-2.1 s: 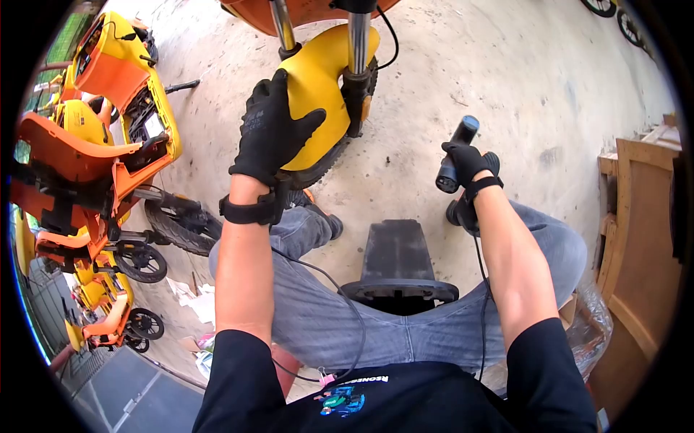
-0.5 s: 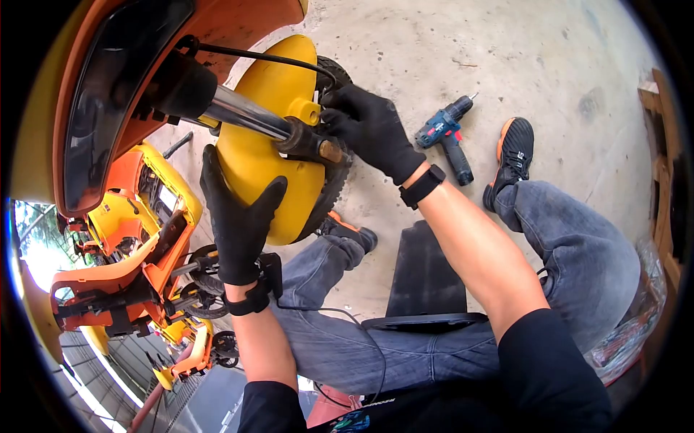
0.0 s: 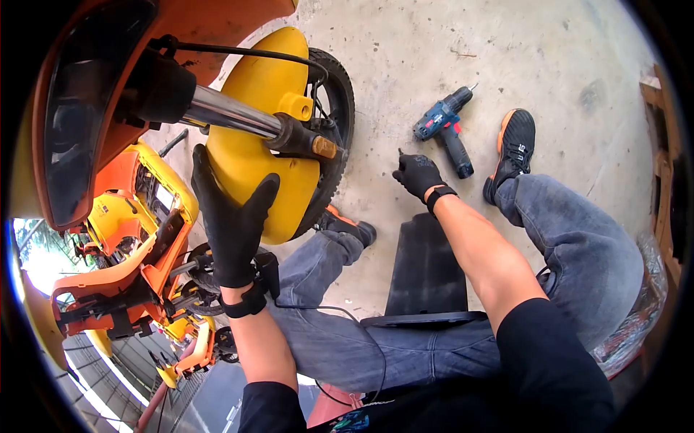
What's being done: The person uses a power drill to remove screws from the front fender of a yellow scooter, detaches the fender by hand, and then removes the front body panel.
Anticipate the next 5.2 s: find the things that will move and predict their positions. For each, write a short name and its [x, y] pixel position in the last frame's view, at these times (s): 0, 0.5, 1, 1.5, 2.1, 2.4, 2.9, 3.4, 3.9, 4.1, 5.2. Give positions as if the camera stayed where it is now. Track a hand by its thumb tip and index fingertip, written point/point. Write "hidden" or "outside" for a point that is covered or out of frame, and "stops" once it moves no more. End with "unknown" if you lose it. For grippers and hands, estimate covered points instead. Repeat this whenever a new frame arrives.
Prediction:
yellow front fender: [260, 143] [265, 125] [268, 119] [262, 144] [252, 166] [249, 167] [243, 172] [261, 186] [310, 139] [313, 136] [322, 137]
scooter front wheel with black tire: [329, 141] [329, 141] [329, 141] [329, 141] [329, 141] [329, 141] [327, 192] [353, 207] [336, 144] [334, 141] [379, 196]
left hand: [266, 179]/[209, 147] [273, 179]/[208, 146] [274, 178]/[211, 140] [272, 174]/[208, 144] [263, 174]/[198, 141] [278, 191]/[194, 150] [260, 191]/[196, 161] [274, 212]/[231, 179] [288, 183]/[291, 141] [302, 174]/[303, 141] [254, 174]/[297, 148]
right hand: [395, 172]/[402, 167] [396, 158]/[392, 152] [410, 144]/[409, 142] [397, 151]/[404, 154] [408, 354]/[408, 348] [398, 347]/[394, 337] [338, 268]/[334, 225] [316, 225]/[339, 154] [355, 163]/[388, 84] [359, 148]/[387, 94] [379, 98]/[367, 100]

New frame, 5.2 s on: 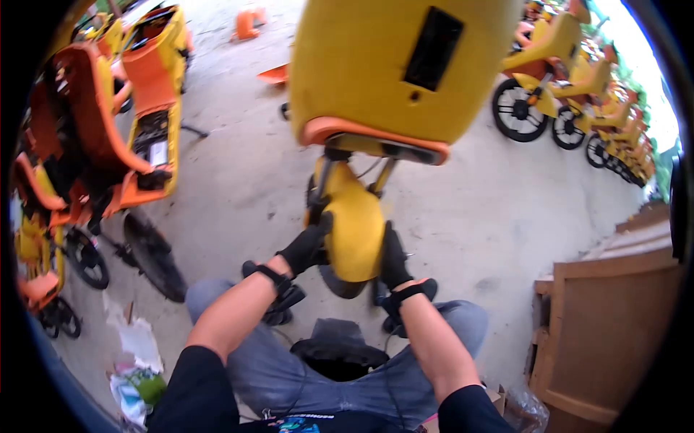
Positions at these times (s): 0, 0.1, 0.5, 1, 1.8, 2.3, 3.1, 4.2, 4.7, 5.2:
yellow front fender: [354, 224] [353, 226] [344, 223] [342, 224] [343, 224] [346, 224] [345, 225] [338, 223] [344, 224] [350, 225]
left hand: [329, 213]/[339, 220] [330, 212]/[341, 221] [318, 204]/[333, 219] [315, 201]/[328, 216] [325, 202]/[334, 213] [324, 207]/[332, 213] [308, 193]/[330, 208] [311, 196]/[330, 208] [316, 200]/[333, 207] [314, 201]/[332, 199]
right hand: [387, 225]/[375, 224] [382, 231]/[375, 222] [375, 229]/[363, 228] [374, 219]/[361, 224] [374, 213]/[358, 211] [377, 215]/[362, 216] [380, 210]/[361, 214] [362, 210]/[355, 211] [378, 205]/[357, 209] [382, 209]/[360, 211]

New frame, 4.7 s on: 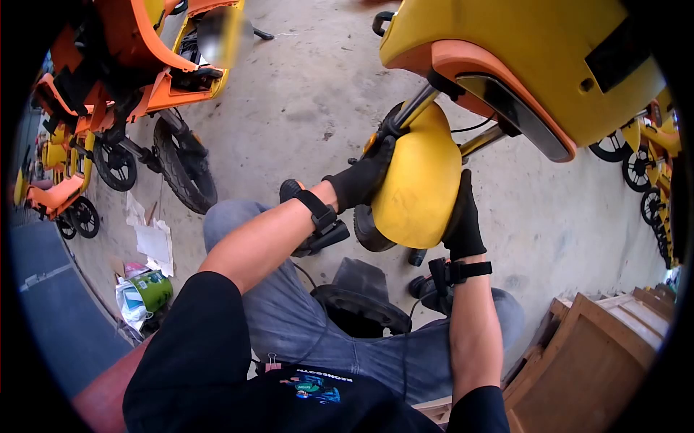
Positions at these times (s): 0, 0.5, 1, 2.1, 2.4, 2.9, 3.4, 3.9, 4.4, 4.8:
yellow front fender: [420, 178] [424, 180] [426, 173] [437, 179] [439, 175] [437, 168] [438, 170] [434, 168] [430, 158] [433, 159]
left hand: [396, 139]/[410, 152] [393, 139]/[411, 142] [396, 156]/[385, 160] [399, 91]/[399, 96] [396, 91]/[394, 98] [399, 87]/[401, 85] [399, 88]/[400, 88] [401, 85]/[400, 87] [403, 97]/[394, 91] [403, 98]/[396, 104]
right hand: [465, 171]/[438, 165] [467, 175]/[439, 167] [463, 185]/[450, 181] [473, 199]/[455, 208] [483, 190]/[465, 196] [479, 191]/[461, 195] [477, 192]/[461, 192] [469, 194]/[475, 188] [423, 200]/[469, 160] [426, 199]/[469, 161]

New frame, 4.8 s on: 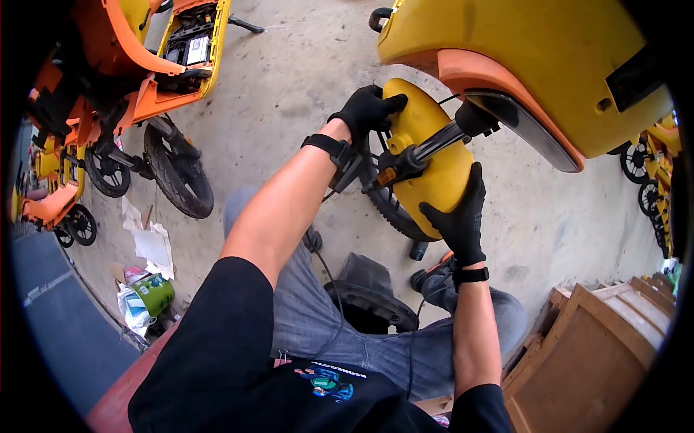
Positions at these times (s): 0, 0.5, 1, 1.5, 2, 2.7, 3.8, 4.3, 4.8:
yellow front fender: [436, 160] [436, 162] [438, 168] [424, 162] [421, 180] [449, 171] [470, 172] [465, 159] [477, 184]
left hand: [405, 96]/[397, 101] [406, 95]/[394, 102] [410, 88]/[401, 94] [373, 79]/[382, 83] [326, 62]/[353, 68] [370, 87]/[381, 77] [441, 87]/[440, 82] [433, 97]/[438, 92] [451, 98]/[452, 101]
right hand: [429, 202]/[474, 162] [430, 203]/[474, 164] [434, 200]/[482, 161] [435, 199]/[479, 172] [469, 196]/[464, 193] [486, 208]/[504, 188] [467, 206]/[516, 168] [449, 174]/[503, 135] [474, 200]/[512, 161]

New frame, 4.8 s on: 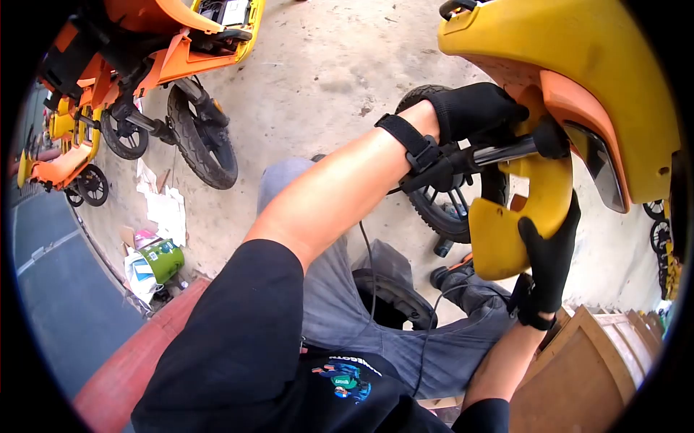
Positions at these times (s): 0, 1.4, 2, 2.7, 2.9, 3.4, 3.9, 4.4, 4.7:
yellow front fender: [531, 200] [571, 262] [574, 261] [579, 267] [578, 269] [573, 275] [591, 273] [591, 269] [584, 288]
scooter front wheel with black tire: [453, 184] [467, 185] [462, 178] [465, 200] [458, 193] [475, 214] [475, 211] [472, 211] [451, 183]
left hand: [523, 111]/[519, 111] [499, 244]/[469, 221] [492, 226]/[471, 201] [442, 231]/[445, 209] [432, 220]/[437, 200] [456, 237]/[464, 199] [470, 232]/[471, 196] [467, 219]/[465, 199] [416, 182]/[413, 168]
right hand: [526, 216]/[564, 184] [592, 274]/[594, 256] [590, 273]/[597, 252] [595, 278]/[599, 259] [596, 280]/[600, 259] [594, 283]/[598, 265] [614, 296]/[612, 267] [616, 298]/[617, 262] [620, 311]/[624, 277]

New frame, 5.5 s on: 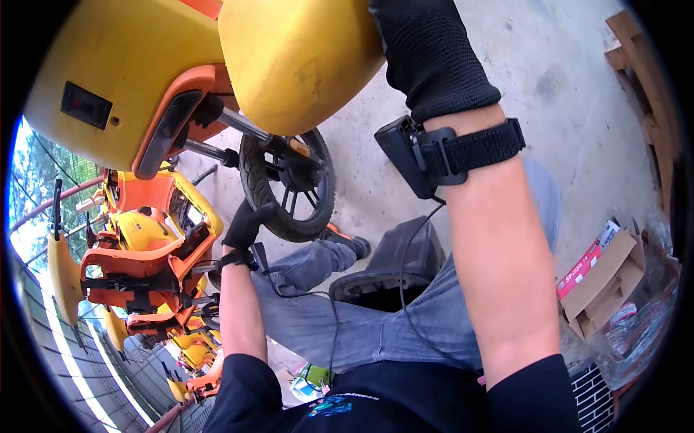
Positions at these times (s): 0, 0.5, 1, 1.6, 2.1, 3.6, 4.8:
yellow front fender: [298, 60] [277, 13] [265, 25] [269, 53] [254, 59] [336, 59] [320, 84]
scooter front wheel with black tire: [288, 179] [288, 175] [287, 177] [286, 176] [276, 181] [267, 180] [266, 173]
left hand: [271, 205]/[271, 191] [272, 207]/[244, 176] [272, 208]/[246, 178] [275, 202]/[242, 173] [276, 199]/[244, 173] [291, 188]/[260, 182] [293, 185]/[266, 177]
right hand: outside outside outside outside outside [363, 16]/[346, 8] [330, 17]/[305, 35]

